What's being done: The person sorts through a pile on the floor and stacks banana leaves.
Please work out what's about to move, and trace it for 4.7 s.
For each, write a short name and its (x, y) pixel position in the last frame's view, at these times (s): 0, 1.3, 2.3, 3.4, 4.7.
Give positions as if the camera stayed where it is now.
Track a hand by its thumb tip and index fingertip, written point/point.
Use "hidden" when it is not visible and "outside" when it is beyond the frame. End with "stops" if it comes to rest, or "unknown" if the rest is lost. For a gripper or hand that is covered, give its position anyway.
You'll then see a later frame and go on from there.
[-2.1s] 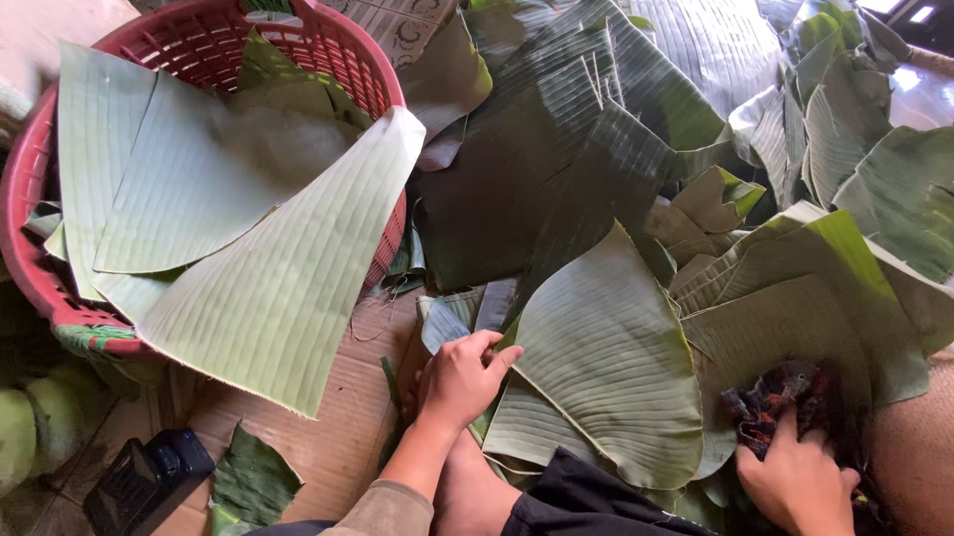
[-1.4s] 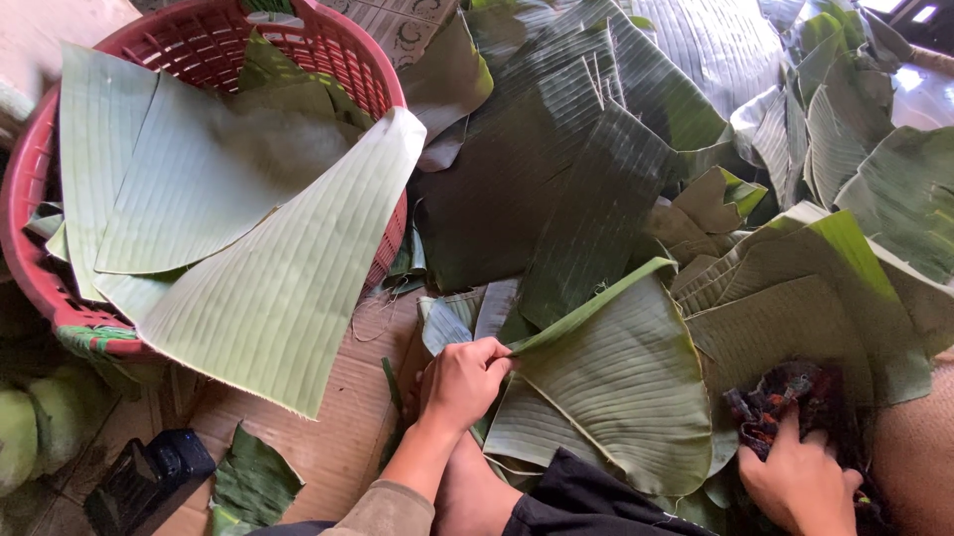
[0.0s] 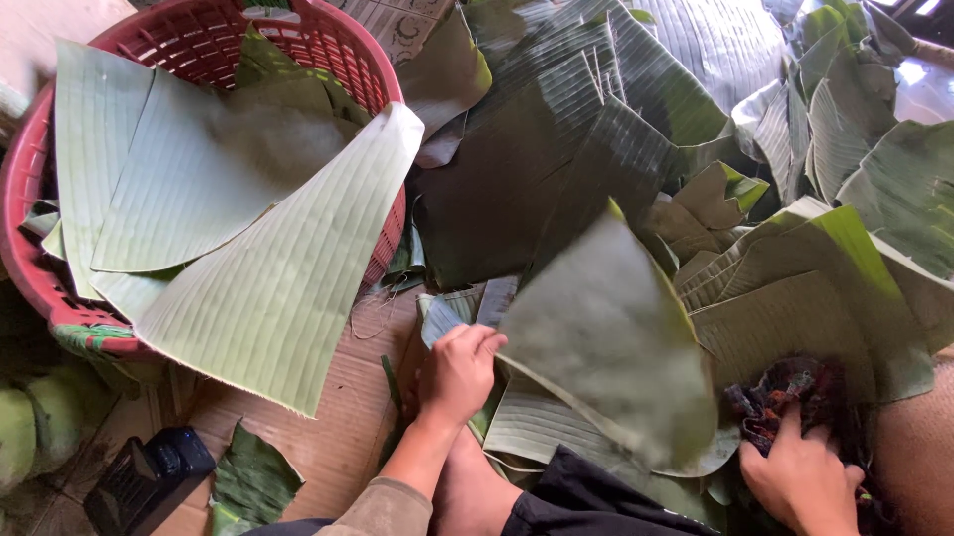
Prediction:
triangular banana leaf piece: (617, 342) (629, 348) (636, 360) (635, 374) (639, 384)
left hand: (500, 336)/(494, 335) (509, 348)/(500, 339) (515, 350)/(511, 342) (519, 367)/(499, 362) (518, 366)/(510, 361)

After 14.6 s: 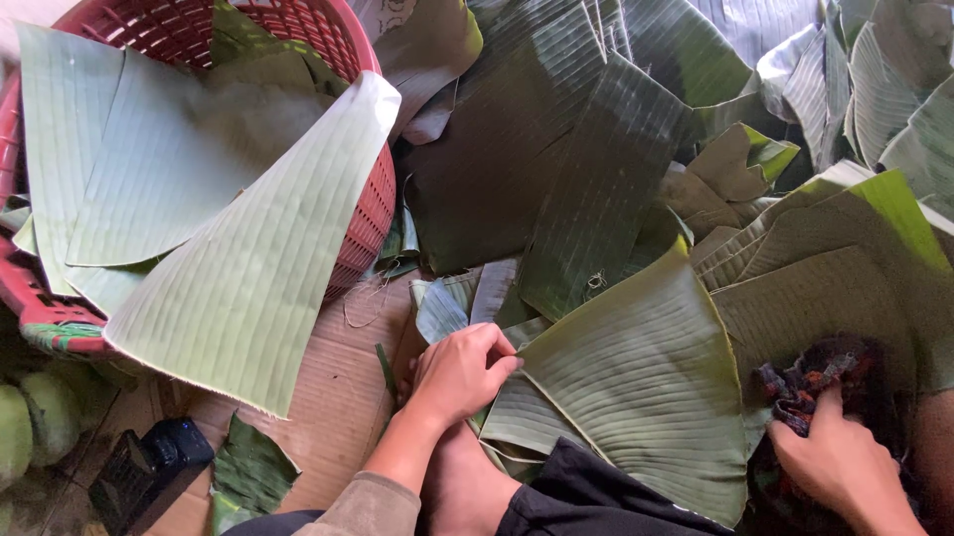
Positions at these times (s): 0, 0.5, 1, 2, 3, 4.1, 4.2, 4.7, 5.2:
triangular banana leaf piece: (651, 384) (657, 385) (656, 386) (632, 379) (629, 374) (633, 376) (635, 374) (633, 372) (627, 370)
left hand: (516, 362)/(502, 358) (523, 359)/(516, 352) (515, 351)/(515, 344) (507, 350)/(500, 346) (505, 342)/(502, 341) (507, 343)/(512, 331) (509, 350)/(511, 341) (521, 339)/(511, 341) (508, 340)/(506, 341)

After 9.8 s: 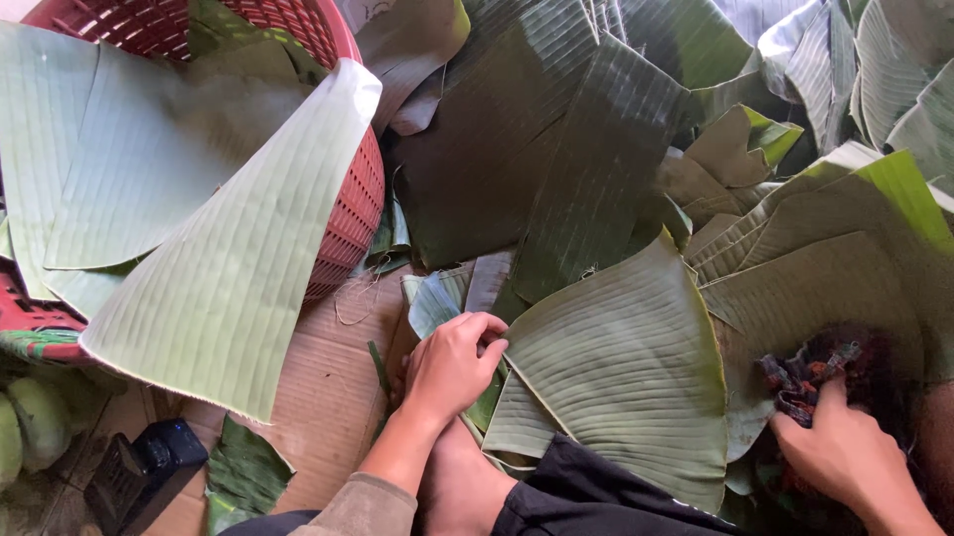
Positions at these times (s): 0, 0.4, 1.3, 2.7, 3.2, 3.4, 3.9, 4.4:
triangular banana leaf piece: (630, 368) (631, 368) (630, 372) (625, 376) (624, 367) (631, 359) (612, 297) (624, 309)
left hand: (504, 341)/(498, 331) (505, 336)/(502, 335) (509, 348)/(500, 349) (507, 356)/(493, 355) (501, 342)/(496, 343) (492, 330)/(495, 325) (489, 319)/(481, 321) (510, 344)/(491, 341)

